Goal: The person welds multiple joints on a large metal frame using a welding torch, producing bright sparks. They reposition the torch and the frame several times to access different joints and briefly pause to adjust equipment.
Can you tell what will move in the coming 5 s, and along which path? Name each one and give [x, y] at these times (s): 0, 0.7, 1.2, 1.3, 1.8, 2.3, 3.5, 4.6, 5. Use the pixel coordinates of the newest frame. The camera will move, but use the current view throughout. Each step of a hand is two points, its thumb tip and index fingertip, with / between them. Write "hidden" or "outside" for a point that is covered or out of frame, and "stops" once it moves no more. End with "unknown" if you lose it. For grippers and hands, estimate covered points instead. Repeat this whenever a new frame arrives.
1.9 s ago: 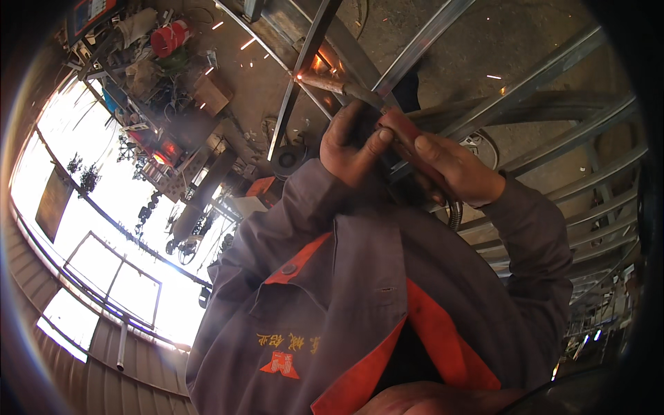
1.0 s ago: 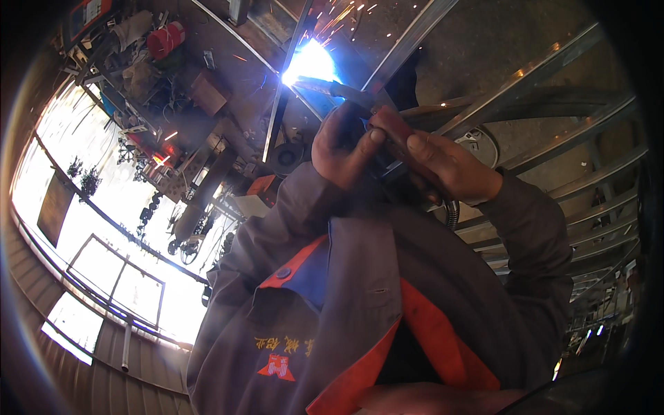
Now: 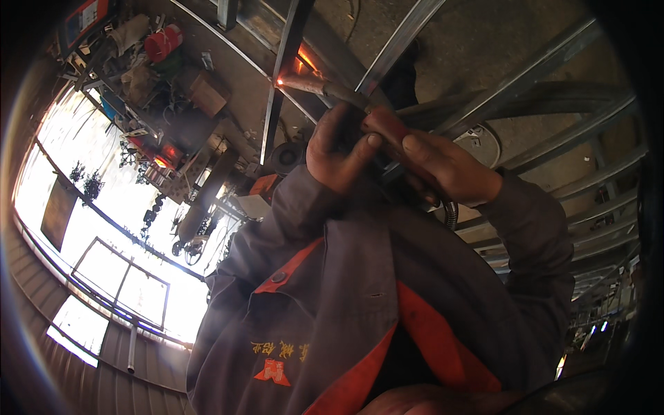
red-handled welding torch: [380, 120] [378, 121] [377, 122] [377, 123] [376, 122] [383, 153] [230, 234] [175, 181] [188, 197]
left hand: [375, 143]/[350, 104] [372, 144]/[351, 105] [371, 144]/[348, 104] [371, 147]/[352, 107] [370, 145]/[349, 109] [364, 173]/[372, 123] [202, 241]/[211, 230] [281, 164]/[288, 159] [209, 193]/[213, 176]
right hand: [408, 137]/[377, 134] [405, 136]/[373, 133] [405, 138]/[372, 135] [407, 138]/[371, 133] [405, 138]/[372, 136] [396, 207]/[387, 162] [257, 253]/[261, 226] [199, 218]/[175, 187] [197, 216]/[193, 196]

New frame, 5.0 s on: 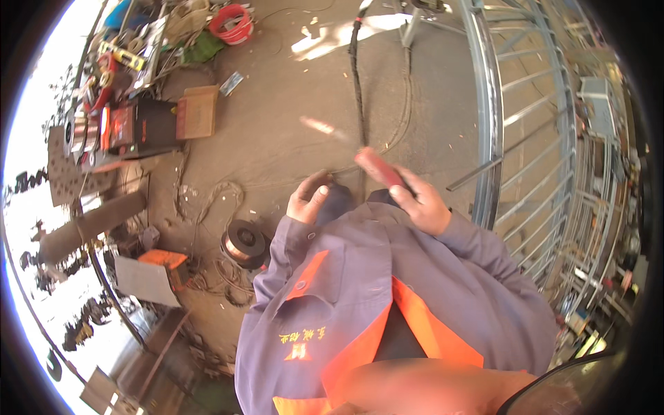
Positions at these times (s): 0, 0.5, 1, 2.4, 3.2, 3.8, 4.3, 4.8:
red-handled welding torch: [370, 162] [289, 128] outside outside outside outside outside [433, 29]
yellow-handled needle-nose pliers: hidden hidden hidden outside outside outside [442, 29] [420, 84]
left hand: [324, 188]/[324, 175] [292, 128]/[276, 99] outside outside outside outside outside/[423, 6] [451, 23]/[433, 39]
right hand: [394, 192]/[391, 166] [313, 166]/[313, 128] [290, 18]/[308, 3] outside outside outside [433, 40]/[459, 41] [386, 108]/[425, 110]

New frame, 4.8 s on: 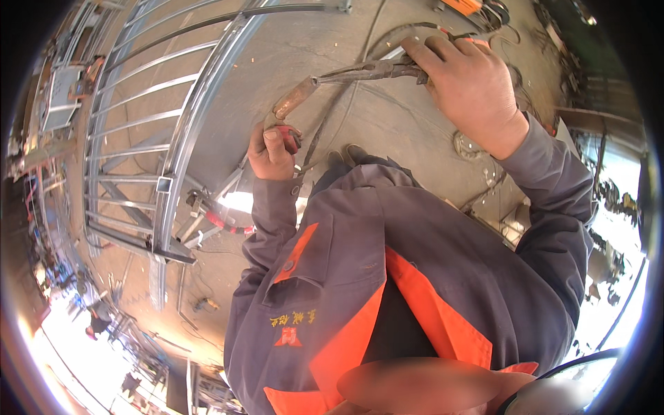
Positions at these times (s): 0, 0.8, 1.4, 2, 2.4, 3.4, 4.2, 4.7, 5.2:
red-handled welding torch: [285, 133] [293, 130] [330, 118] [364, 117] [378, 116] [408, 145] [427, 143] [432, 154] [435, 137]
yellow-handled needle-nose pliers: [384, 71] [405, 92] [408, 95] [471, 100] [489, 97] [473, 158] [516, 137] [496, 163] [489, 149]
left hand: [266, 128]/[284, 127] [283, 124]/[293, 129] [320, 106]/[328, 122] [362, 99]/[359, 115] [379, 97]/[375, 114] [415, 130]/[407, 150] [437, 127]/[421, 147] [444, 137]/[427, 159] [444, 121]/[428, 145]
right hand: [435, 71]/[414, 45] [452, 95]/[444, 76] [411, 107]/[416, 99] [489, 107]/[493, 81] [516, 102]/[514, 81] [468, 173]/[465, 158] [532, 138]/[531, 124] [503, 170]/[495, 154] [494, 158]/[498, 141]

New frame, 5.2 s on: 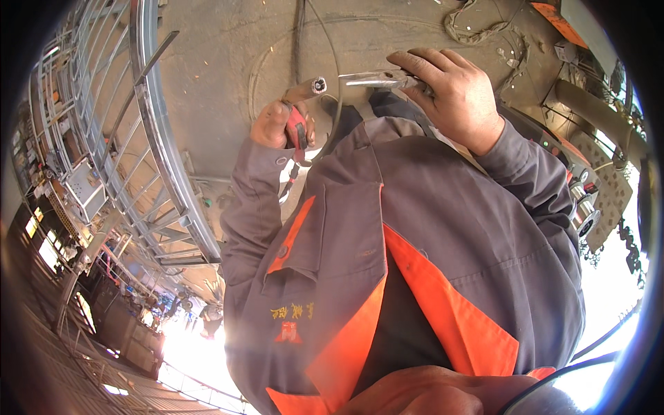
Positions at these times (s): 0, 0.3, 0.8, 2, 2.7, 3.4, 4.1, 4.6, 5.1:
red-handled welding torch: [294, 117] [294, 117] [297, 113] [281, 85] [311, 65] [301, 71] [275, 135] [262, 170] [259, 167]
yellow-handled needle-nose pliers: [388, 79] [392, 68] [430, 51] [451, 26] [413, 45] [418, 18] [344, 101] [254, 168] [258, 182]
left hand: [275, 108]/[307, 118] [274, 106]/[301, 120] [282, 95]/[301, 116] [293, 76]/[285, 93] [331, 63]/[307, 74] [315, 66]/[296, 79] [251, 131]/[281, 125] [241, 174]/[273, 157] [236, 172]/[265, 144]
right hand: [408, 86]/[399, 60] [410, 70]/[399, 48] [439, 44]/[436, 28] [401, 38]/[410, 24] [387, 68]/[390, 47] [378, 57]/[384, 33] [361, 135]/[328, 94] [338, 142]/[297, 110] [374, 105]/[324, 85]

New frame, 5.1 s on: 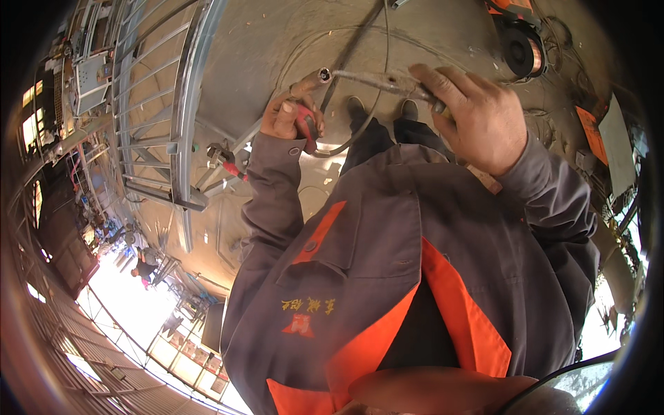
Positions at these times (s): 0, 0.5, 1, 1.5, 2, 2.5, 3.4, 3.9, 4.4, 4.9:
red-handled welding torch: [303, 114] [318, 101] [328, 95] [323, 84] [285, 135] [296, 201] [300, 214] [274, 204] [285, 18] outside
yellow-handled needle-nose pliers: [399, 87] [458, 63] [484, 60] [486, 64] [419, 41] [235, 183] [206, 214] [207, 208] stops
left hand: [284, 104]/[315, 98] [308, 86]/[329, 95] [323, 81]/[337, 91] [331, 75]/[332, 83] [267, 128]/[280, 127] [280, 211]/[291, 196] [293, 220]/[301, 209] [263, 210]/[273, 198] [271, 70]/[278, 58] outside
right hand: [445, 111]/[420, 70] [502, 72]/[471, 20] [507, 63]/[498, 26] [501, 69]/[488, 42] [438, 61]/[440, 50] [281, 162]/[283, 159] [218, 203]/[220, 203] [253, 198]/[254, 190] [283, 44]/[290, 10] outside

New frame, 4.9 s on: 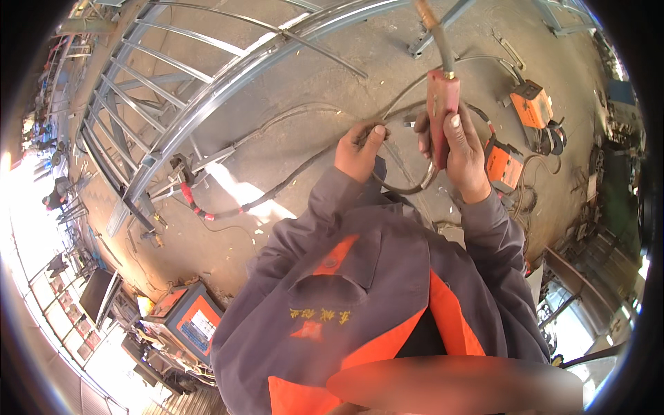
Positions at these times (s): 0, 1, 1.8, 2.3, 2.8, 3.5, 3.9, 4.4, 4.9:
red-handled welding torch: [443, 93] [378, 43] outside outside outside stops
left hand: [381, 129]/[382, 125] [349, 46]/[340, 48] [358, 44]/[350, 46] outside/[326, 4] outside/[316, 17] [325, 1]/[313, 18] [327, 2]/[316, 20] stops
right hand: [454, 109]/[426, 103] [387, 38]/[376, 57] outside outside outside outside stops

